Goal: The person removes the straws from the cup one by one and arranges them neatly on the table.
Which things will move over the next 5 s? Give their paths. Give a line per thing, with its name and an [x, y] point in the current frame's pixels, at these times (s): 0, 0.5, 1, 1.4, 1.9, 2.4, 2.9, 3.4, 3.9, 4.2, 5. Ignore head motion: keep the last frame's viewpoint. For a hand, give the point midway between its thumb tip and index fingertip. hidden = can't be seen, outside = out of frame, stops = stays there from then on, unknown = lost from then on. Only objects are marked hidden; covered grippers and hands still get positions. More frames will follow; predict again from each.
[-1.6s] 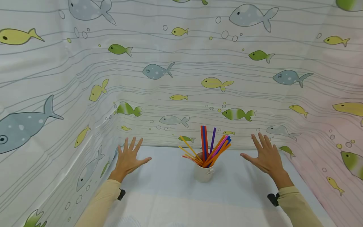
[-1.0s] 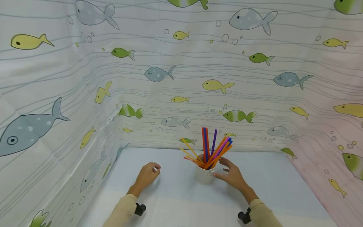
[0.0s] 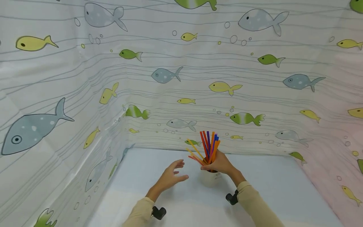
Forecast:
left hand: [182, 169] [204, 152] [211, 144] [207, 146] [199, 147] [191, 157] [194, 160] [195, 161] [197, 161] [200, 161] [204, 158]
right hand: [201, 160] [199, 161] [201, 157] [204, 160] [208, 161] stops

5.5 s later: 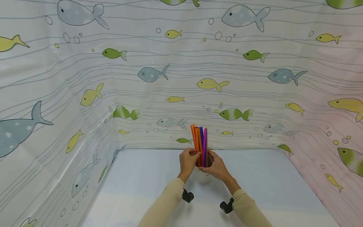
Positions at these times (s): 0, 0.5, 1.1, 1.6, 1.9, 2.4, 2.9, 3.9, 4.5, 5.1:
orange straw: [197, 150] [198, 150] [193, 150] [188, 142] [182, 147] [180, 164] [177, 173] [177, 181] [178, 183] [180, 184]
left hand: [196, 152] [194, 152] [191, 145] [185, 132] [180, 132] [175, 149] [172, 161] [175, 174] [175, 176] [176, 177]

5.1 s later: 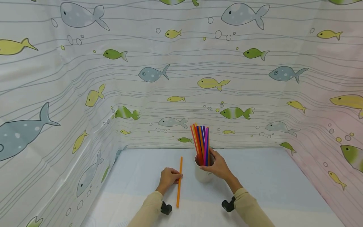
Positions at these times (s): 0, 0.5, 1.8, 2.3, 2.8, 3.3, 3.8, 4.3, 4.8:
orange straw: [180, 182] [184, 183] [182, 190] stops
left hand: [178, 176] [177, 177] [181, 161] [193, 156] [198, 156] [201, 156] [203, 156] [202, 156] [200, 153]

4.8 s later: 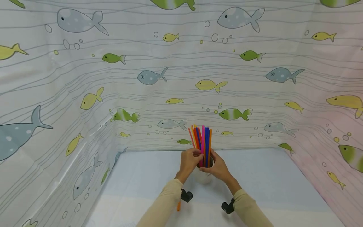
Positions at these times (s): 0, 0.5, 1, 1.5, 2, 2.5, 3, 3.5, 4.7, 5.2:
pink straw: [202, 152] [196, 139] [185, 135] [176, 151] [172, 167] [173, 176] [174, 180] [176, 182] [178, 183] [179, 170]
left hand: [199, 154] [193, 142] [183, 138] [173, 152] [169, 167] [170, 176] [172, 179] [173, 180] [173, 179] [177, 169]

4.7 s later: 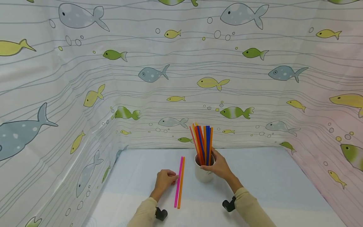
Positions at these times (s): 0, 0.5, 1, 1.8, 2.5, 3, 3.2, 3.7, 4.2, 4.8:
pink straw: [179, 182] [173, 188] stops
blue straw: [207, 151] [207, 151] [207, 151] [207, 151] [208, 150] [208, 150] [208, 150] [207, 150] [203, 145] [199, 139]
left hand: [174, 177] [178, 167] [190, 156] [202, 153] [205, 153] [204, 154] [204, 154] [202, 151] [201, 145] [196, 139]

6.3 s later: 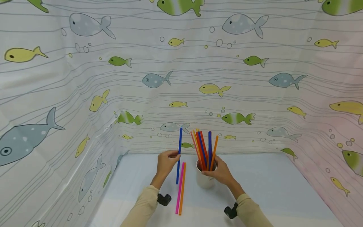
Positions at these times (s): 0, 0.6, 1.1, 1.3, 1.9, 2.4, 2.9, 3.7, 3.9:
blue straw: [179, 156] [174, 168] [174, 176] [174, 179] [176, 182] [176, 184] stops
left hand: [177, 154] [171, 164] [171, 172] [172, 174] [174, 177] [174, 179] stops

